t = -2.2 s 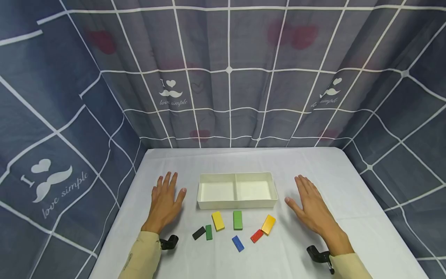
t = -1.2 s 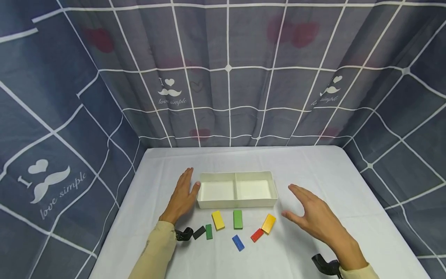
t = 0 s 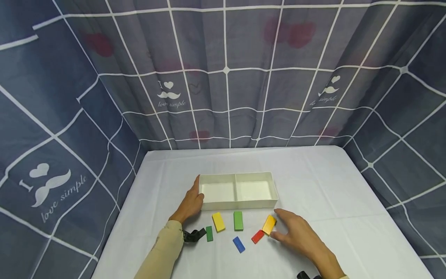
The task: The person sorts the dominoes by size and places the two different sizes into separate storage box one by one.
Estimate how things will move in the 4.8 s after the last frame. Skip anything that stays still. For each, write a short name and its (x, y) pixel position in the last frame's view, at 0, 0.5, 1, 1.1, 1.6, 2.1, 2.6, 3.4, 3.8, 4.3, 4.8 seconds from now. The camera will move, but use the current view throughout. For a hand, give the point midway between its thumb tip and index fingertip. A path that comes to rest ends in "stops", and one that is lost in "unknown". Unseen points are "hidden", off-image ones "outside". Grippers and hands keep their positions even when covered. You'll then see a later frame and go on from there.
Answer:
large orange domino: (269, 225) (269, 225) (269, 224) (269, 224) (270, 224) (272, 222) (276, 218) (278, 205) (277, 196) (271, 192) (264, 190)
right hand: (273, 225) (272, 229) (269, 229) (269, 229) (272, 228) (274, 226) (277, 222) (280, 208) (278, 200) (271, 195) (265, 192)

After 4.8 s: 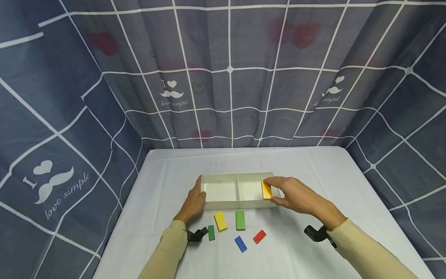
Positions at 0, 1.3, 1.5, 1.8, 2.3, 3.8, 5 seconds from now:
large orange domino: (267, 190) (250, 185) (248, 185) (246, 188) (244, 191) stops
right hand: (267, 192) (249, 188) (247, 188) (244, 190) (242, 194) (243, 191) (247, 196)

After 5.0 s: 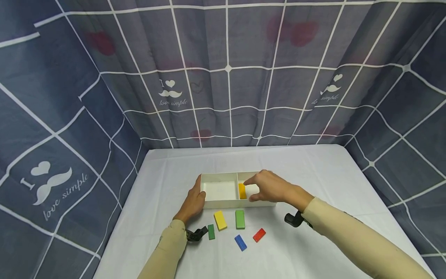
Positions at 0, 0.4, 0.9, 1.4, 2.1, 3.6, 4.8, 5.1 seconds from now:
large light green domino: (240, 219) (240, 219) (240, 219) (240, 219) (240, 219) (240, 220) (242, 212) (245, 203)
right hand: (246, 195) (246, 201) (244, 213) (244, 222) (240, 223) (239, 226) (242, 215) (247, 209)

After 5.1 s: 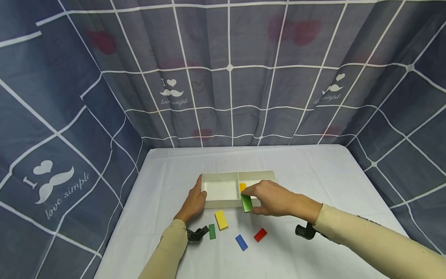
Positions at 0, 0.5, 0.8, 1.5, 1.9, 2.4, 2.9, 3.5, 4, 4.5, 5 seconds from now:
large light green domino: (247, 203) (253, 192) (256, 185) (257, 186) (257, 188) (254, 190) (253, 190) stops
right hand: (248, 209) (253, 194) (256, 190) (256, 190) (255, 191) (253, 193) (251, 193) (248, 194) (248, 193) (247, 192) (249, 189)

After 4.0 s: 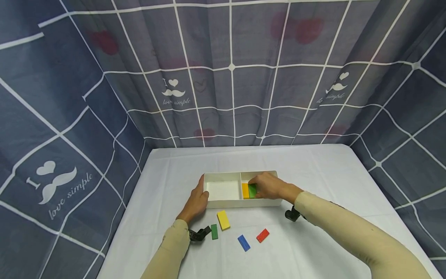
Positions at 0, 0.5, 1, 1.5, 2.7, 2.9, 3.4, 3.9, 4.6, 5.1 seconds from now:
right hand: (250, 193) (250, 192) (251, 189) (252, 188) (240, 201) (238, 205) (233, 215) (230, 220) (226, 223) (224, 225)

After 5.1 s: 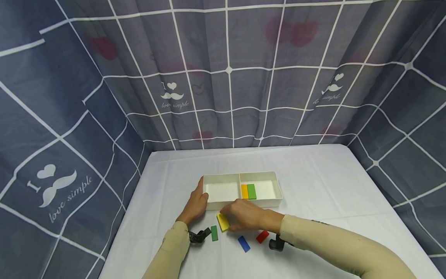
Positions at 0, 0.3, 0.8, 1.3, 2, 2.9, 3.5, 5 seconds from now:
large yellow domino: (223, 222) (223, 222) (223, 222) (224, 222) (223, 222) (226, 223) (226, 221) (249, 192)
right hand: (223, 226) (222, 227) (222, 227) (221, 226) (222, 227) (226, 227) (225, 224) (248, 196)

